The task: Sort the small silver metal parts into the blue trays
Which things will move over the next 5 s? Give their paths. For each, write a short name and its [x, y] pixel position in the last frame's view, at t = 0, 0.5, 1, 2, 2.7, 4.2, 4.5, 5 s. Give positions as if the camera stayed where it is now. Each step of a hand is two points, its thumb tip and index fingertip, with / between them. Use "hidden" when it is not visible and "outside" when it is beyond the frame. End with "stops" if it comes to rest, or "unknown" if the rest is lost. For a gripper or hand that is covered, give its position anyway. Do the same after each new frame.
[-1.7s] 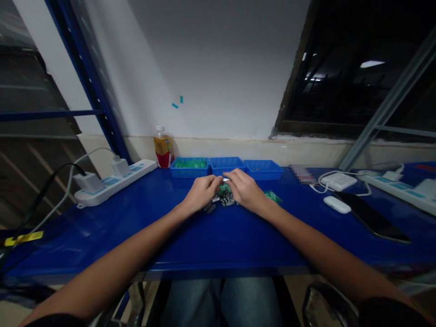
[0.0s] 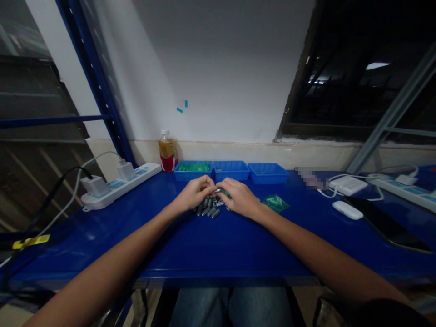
silver metal spacer: [218, 190] [216, 184] [227, 168] [222, 168] [222, 168] hidden hidden hidden
silver metal spacer: hidden hidden hidden hidden [215, 187] [223, 168] stops
left hand: [217, 187]/[213, 188] [215, 185]/[215, 187] [212, 196]/[212, 197] [209, 197]/[209, 198] [212, 183]/[213, 188] [213, 192]/[212, 191] [218, 188]/[214, 189] [212, 184]/[212, 188]
right hand: [218, 193]/[216, 189] [216, 191]/[215, 186] [229, 168]/[229, 166] [221, 169]/[223, 168] [219, 194]/[217, 188] [228, 171]/[227, 170] [225, 172]/[228, 165] [222, 180]/[222, 175]

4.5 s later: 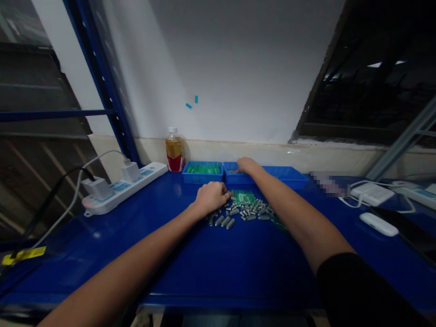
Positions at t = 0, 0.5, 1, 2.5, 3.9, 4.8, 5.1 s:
silver metal spacer: hidden [227, 190] [234, 191] [243, 178] [240, 149] [229, 167] [229, 167]
left hand: [231, 194]/[226, 194] [226, 190]/[225, 193] [234, 196]/[238, 187] [235, 194]/[235, 194] [240, 145]/[237, 158] [220, 202]/[221, 202] [220, 196]/[220, 199]
right hand: [236, 175]/[238, 167] [238, 186]/[237, 180] [238, 194]/[239, 199] [248, 181]/[245, 179] [243, 148]/[239, 148] [230, 167]/[229, 169] [230, 167]/[229, 169]

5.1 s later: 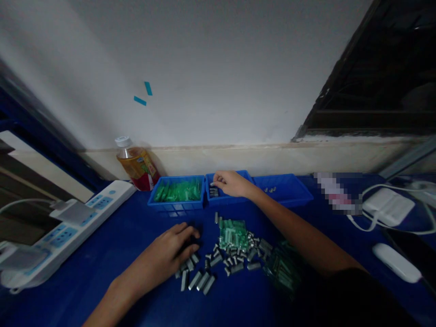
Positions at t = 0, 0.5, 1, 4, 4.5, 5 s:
left hand: [197, 243]/[200, 241] [199, 241]/[197, 245] [189, 246]/[189, 252] unknown

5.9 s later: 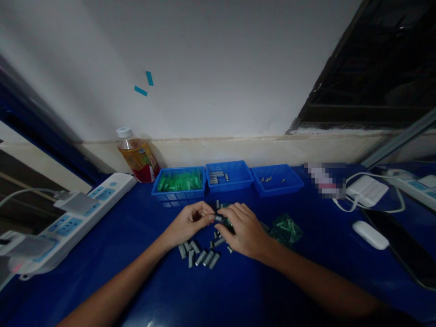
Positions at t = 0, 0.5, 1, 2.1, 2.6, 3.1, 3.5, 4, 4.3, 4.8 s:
silver metal spacer: [219, 219] [223, 175] [219, 176] [223, 177] hidden hidden hidden hidden hidden hidden
small silver screw: hidden hidden hidden hidden hidden hidden [221, 228] [249, 192] [271, 184] hidden
left hand: [216, 218]/[213, 218] [215, 213]/[220, 200] [212, 210]/[212, 207] [214, 216]/[217, 214] [208, 233]/[212, 226] [211, 214]/[208, 212] [221, 227]/[217, 219] [215, 219]/[217, 218] [213, 242]/[218, 223] [219, 215]/[225, 209]
right hand: [218, 224]/[218, 219] [224, 176]/[225, 176] [220, 176]/[221, 173] [225, 183]/[227, 180] [222, 176]/[228, 178] [294, 231]/[282, 229] [227, 233]/[225, 231] [253, 199]/[251, 200] [273, 186]/[274, 187] [235, 227]/[233, 207]

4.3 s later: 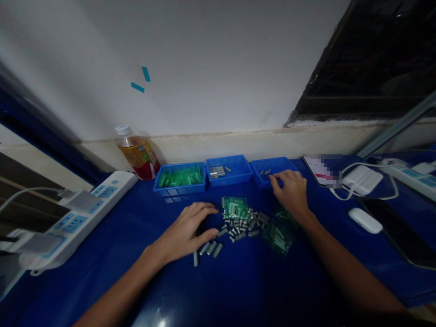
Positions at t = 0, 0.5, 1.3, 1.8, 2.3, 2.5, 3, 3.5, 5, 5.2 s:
small green plastic bag of parts: [235, 208] [237, 210] [242, 214] [241, 220] [247, 231] stops
small silver screw: hidden hidden hidden [226, 211] [231, 216] [231, 216] [230, 211] [270, 174] hidden hidden
left hand: [216, 232]/[220, 215] [221, 207]/[226, 202] [222, 214]/[223, 215] [227, 214]/[223, 215] [231, 222]/[229, 212] [230, 221]/[233, 216] [226, 213]/[229, 212] [224, 229]/[224, 227] [238, 214]/[236, 217] [239, 218]/[237, 219]
right hand: [272, 177]/[273, 179] [236, 218]/[234, 199] [240, 219]/[236, 204] [237, 217]/[231, 207] [233, 218]/[234, 221] [233, 216]/[234, 221] [236, 211]/[233, 209] [273, 174]/[273, 180] [238, 216]/[238, 224] [239, 216]/[239, 224]

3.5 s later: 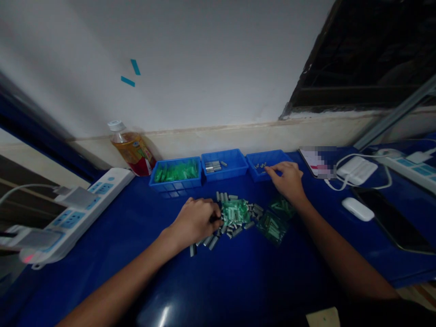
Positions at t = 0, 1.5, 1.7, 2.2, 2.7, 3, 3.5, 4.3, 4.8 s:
small silver screw: hidden [230, 204] [231, 204] [227, 205] [266, 168] [259, 169] hidden hidden hidden
small silver screw: hidden hidden hidden hidden hidden hidden [217, 201] [229, 208] [228, 209]
left hand: [219, 221]/[219, 219] [230, 205]/[230, 208] [231, 209]/[231, 210] [226, 204]/[224, 215] [218, 212]/[217, 208] [217, 210]/[220, 206] [222, 203]/[216, 206] [230, 220]/[230, 213] [226, 215]/[226, 212]
right hand: [267, 167]/[267, 173] [232, 207]/[232, 215] [233, 207]/[233, 215] [229, 209]/[227, 208] [268, 169]/[269, 171] [258, 176]/[258, 173] [245, 203]/[236, 203] [231, 209]/[227, 214] [231, 213]/[222, 212]

